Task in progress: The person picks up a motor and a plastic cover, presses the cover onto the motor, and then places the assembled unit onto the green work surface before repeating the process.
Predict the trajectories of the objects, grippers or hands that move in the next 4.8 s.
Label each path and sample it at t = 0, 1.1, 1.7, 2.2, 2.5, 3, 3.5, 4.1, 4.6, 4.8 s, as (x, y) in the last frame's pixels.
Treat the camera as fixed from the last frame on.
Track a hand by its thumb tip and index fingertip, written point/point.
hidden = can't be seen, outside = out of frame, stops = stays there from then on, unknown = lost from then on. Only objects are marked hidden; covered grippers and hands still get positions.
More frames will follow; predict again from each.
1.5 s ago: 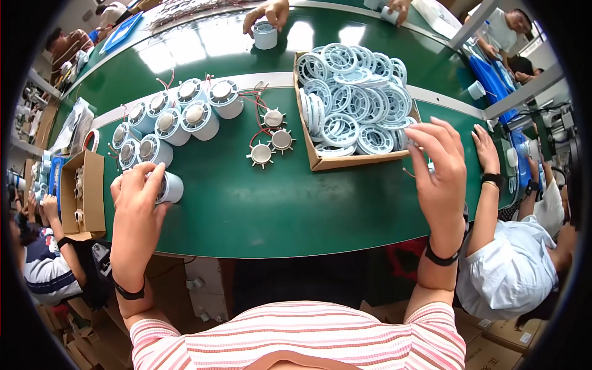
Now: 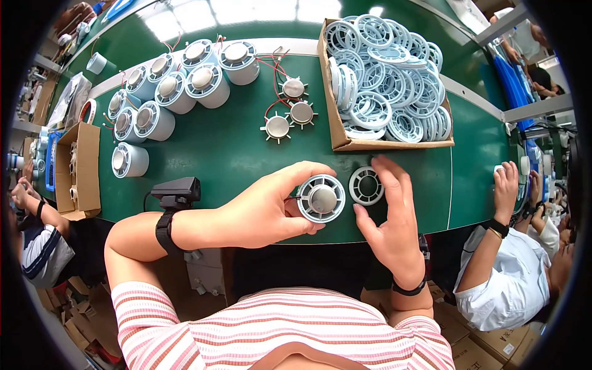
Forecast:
light blue cylindrical motor: (321, 198) (328, 206) (328, 206) (328, 203) (332, 201) (425, 179) hidden hidden hidden hidden
light blue cylindrical motor: (130, 161) (130, 161) (130, 161) (130, 161) (130, 161) (130, 161) (157, 168) (276, 203) (297, 213) (315, 211)
light blue plastic ring cover: (366, 186) (328, 206) (329, 207) (330, 202) (335, 201) (433, 180) hidden hidden hidden hidden
light blue plastic ring cover: hidden hidden hidden hidden hidden hidden hidden (388, 173) (366, 195) (358, 211)
left hand: (309, 222)/(332, 172) (322, 232)/(341, 182) (319, 221)/(338, 185) (325, 206)/(341, 178) (332, 203)/(344, 177) (156, 163)/(135, 140) (161, 184)/(154, 144) (268, 219)/(278, 172) (300, 238)/(302, 178) (315, 239)/(320, 181)
right hand: (357, 204)/(373, 165) (327, 229)/(332, 178) (326, 229)/(332, 180) (324, 221)/(326, 176) (329, 224)/(337, 175) (421, 192)/(431, 161) (412, 69)/(408, 53) (406, 162)/(401, 134) (366, 215)/(362, 183) (349, 231)/(357, 185)

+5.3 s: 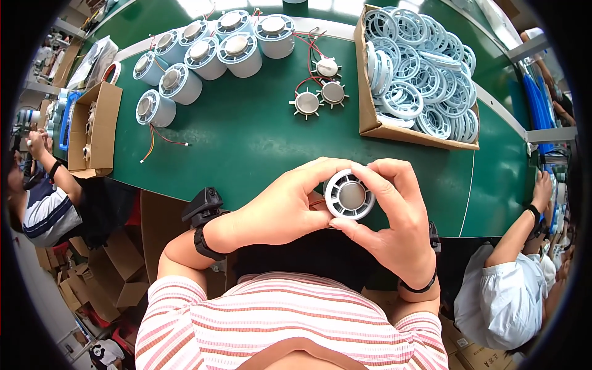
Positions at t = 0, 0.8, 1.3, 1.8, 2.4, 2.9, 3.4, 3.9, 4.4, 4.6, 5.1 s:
light blue cylindrical motor: (349, 194) (350, 195) (463, 173) (473, 174) (491, 176) (491, 176) (491, 176) hidden hidden hidden hidden
light blue cylindrical motor: (155, 109) (155, 109) (155, 109) (235, 145) (303, 170) (313, 179) (342, 196) (342, 196) (341, 196) (343, 198) (467, 178)
light blue plastic ring cover: (350, 194) (351, 194) (471, 173) (480, 174) (491, 174) (491, 174) hidden hidden hidden hidden hidden
light blue plastic ring cover: hidden hidden hidden hidden (402, 167) (376, 190) (344, 195) (345, 198) (343, 199) (347, 195) (472, 178)
left hand: (336, 218)/(357, 166) (346, 195)/(355, 166) (168, 110)/(146, 91) (235, 167)/(246, 122) (297, 191)/(313, 134) (306, 208)/(324, 146) (337, 222)/(349, 165) (335, 224)/(345, 164) (336, 205)/(345, 169) (340, 203)/(346, 166) (193, 95)/(178, 61)
right hand: (339, 220)/(353, 168) (339, 215)/(343, 171) (456, 183)/(473, 154) (415, 116)/(413, 104) (407, 188)/(410, 175) (372, 214)/(375, 181) (332, 218)/(349, 171) (327, 226)/(343, 169) (327, 229)/(339, 174) (330, 220)/(334, 173) (455, 175)/(471, 150)

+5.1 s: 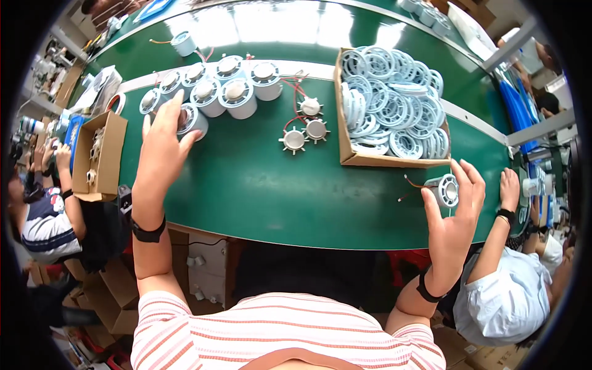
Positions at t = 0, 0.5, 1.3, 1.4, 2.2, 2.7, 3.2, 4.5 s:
light blue cylindrical motor: (441, 191) (452, 191) (471, 189) (471, 189) hidden hidden hidden hidden
light blue cylindrical motor: (191, 121) (278, 169) (301, 179) (305, 180) (315, 194) (317, 203) (331, 216) (359, 220)
light blue plastic ring cover: hidden hidden (361, 204) (355, 211) (358, 210) (359, 211) (333, 218) (363, 222)
left hand: (197, 132)/(184, 100) (279, 188)/(292, 149) (300, 206)/(313, 155) (305, 207)/(318, 158) (307, 223)/(327, 176) (310, 229)/(328, 182) (325, 244)/(344, 202) (304, 194)/(320, 159)
right hand: (432, 191)/(445, 166) (397, 106)/(410, 103) (371, 215)/(374, 213) (361, 231)/(362, 226) (352, 231)/(378, 178) (350, 229)/(384, 179) (333, 241)/(342, 181) (364, 237)/(362, 203)

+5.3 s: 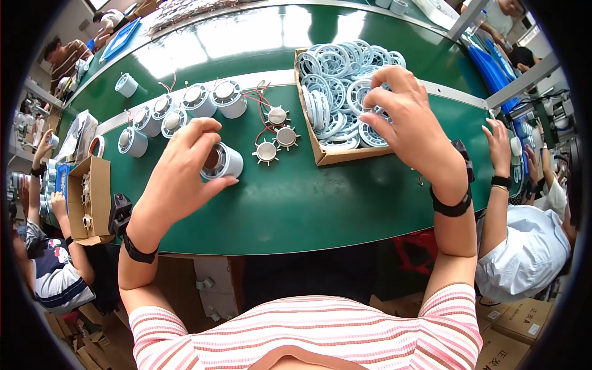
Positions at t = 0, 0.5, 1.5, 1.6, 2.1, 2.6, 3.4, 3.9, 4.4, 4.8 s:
light blue cylindrical motor: (423, 175) (463, 150) hidden hidden hidden hidden hidden hidden hidden hidden
light blue cylindrical motor: (221, 162) (280, 210) (311, 218) (313, 217) (316, 218) (318, 225) (403, 180) (417, 173) (417, 173) hidden
light blue cylindrical motor: (176, 125) (176, 125) (176, 125) (176, 125) (176, 125) (176, 125) (176, 125) (211, 164) (295, 200) (311, 208)
light blue plastic ring cover: (364, 97) (340, 194) (358, 196) (341, 214) (320, 221) (322, 229) (414, 179) hidden hidden hidden
left hand: (225, 180)/(221, 141) (286, 231)/(289, 186) (305, 246)/(317, 197) (313, 247)/(323, 198) (316, 246)/(332, 202) (309, 252)/(330, 216) (190, 135)/(190, 105) (204, 184)/(207, 140) (291, 227)/(298, 175) (311, 234)/(322, 185)
right hand: (369, 118)/(370, 108) (345, 218)/(346, 193) (350, 220)/(364, 172) (341, 236)/(349, 185) (326, 244)/(313, 196) (331, 250)/(314, 211) (401, 192)/(409, 162) (392, 106)/(379, 94) (367, 196)/(365, 175) (340, 222)/(343, 180)

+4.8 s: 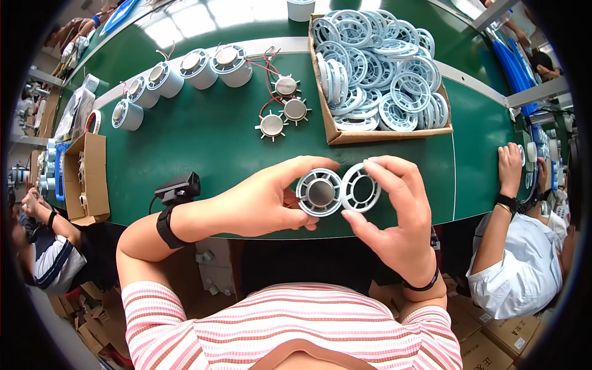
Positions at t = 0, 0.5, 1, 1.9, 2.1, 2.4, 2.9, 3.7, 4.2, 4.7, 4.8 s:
light blue cylindrical motor: (319, 192) (333, 197) (332, 199) (454, 162) (477, 154) (477, 154) (477, 154) hidden hidden hidden hidden
light blue cylindrical motor: (231, 65) (231, 65) (231, 65) (223, 85) (221, 89) (215, 96) (284, 183) (322, 199) (325, 210) stops
light blue plastic ring cover: (361, 188) (335, 196) (332, 199) (456, 161) (479, 153) hidden hidden hidden hidden hidden hidden
light blue plastic ring cover: (410, 92) (410, 92) (410, 92) (410, 92) (408, 92) (438, 112) (359, 191) (323, 199) (327, 212) stops
left hand: (316, 221)/(332, 167) (321, 219)/(343, 171) (327, 210)/(342, 171) (245, 88)/(243, 68) (239, 96)/(228, 69) (228, 105)/(210, 76) (278, 196)/(294, 150) (322, 225)/(338, 179) (315, 236)/(337, 197) (320, 225)/(339, 189) (320, 223)/(339, 193)
right hand: (349, 211)/(358, 165) (327, 219)/(330, 169) (324, 225)/(327, 171) (425, 129)/(431, 103) (412, 109)/(416, 95) (423, 116)/(429, 104) (361, 192)/(361, 169) (330, 224)/(326, 166) (337, 236)/(323, 183) (333, 238)/(318, 190) (331, 235)/(314, 192)

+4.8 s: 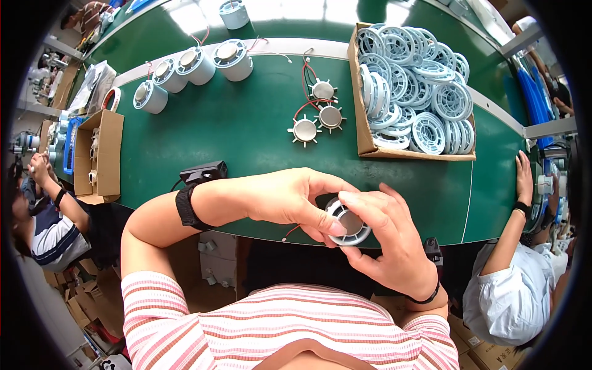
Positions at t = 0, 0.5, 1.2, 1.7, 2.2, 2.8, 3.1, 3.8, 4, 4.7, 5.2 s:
light blue cylindrical motor: (348, 220) (464, 181) (466, 184) hidden hidden hidden hidden hidden hidden hidden hidden
light blue cylindrical motor: (233, 59) (238, 64) (287, 178) (328, 197) (347, 206) (347, 209) (346, 209) (417, 198) (455, 182) (488, 180) (512, 178)
light blue cylindrical motor: (195, 66) (195, 66) (195, 66) (195, 66) (195, 66) (195, 66) (195, 66) (199, 68) (200, 69) (296, 180) (328, 184)
light blue plastic ring cover: (349, 221) (471, 180) hidden hidden hidden hidden hidden hidden hidden hidden hidden
light blue plastic ring cover: hidden hidden (453, 100) (377, 201) (349, 207) (350, 211) (348, 211) (426, 199) (465, 182) hidden hidden
light blue plastic ring cover: hidden hidden hidden hidden hidden hidden hidden hidden hidden (444, 125) (377, 213)
left hand: (343, 232)/(361, 203) (224, 72)/(241, 53) (275, 191)/(301, 149) (323, 224)/(341, 172) (338, 234)/(357, 185) (338, 233)/(362, 188) (337, 231)/(363, 192) (218, 73)/(227, 46) (198, 77)/(208, 46) (274, 190)/(295, 158) (323, 208)/(330, 164)
right hand: (348, 243)/(342, 201) (461, 189)/(472, 161) (458, 100)/(462, 86) (377, 213)/(386, 184) (346, 229)/(358, 184) (341, 231)/(358, 187) (341, 233)/(358, 189) (412, 217)/(425, 178) (454, 192)/(466, 165) (439, 128)/(440, 115) (374, 235)/(377, 226)

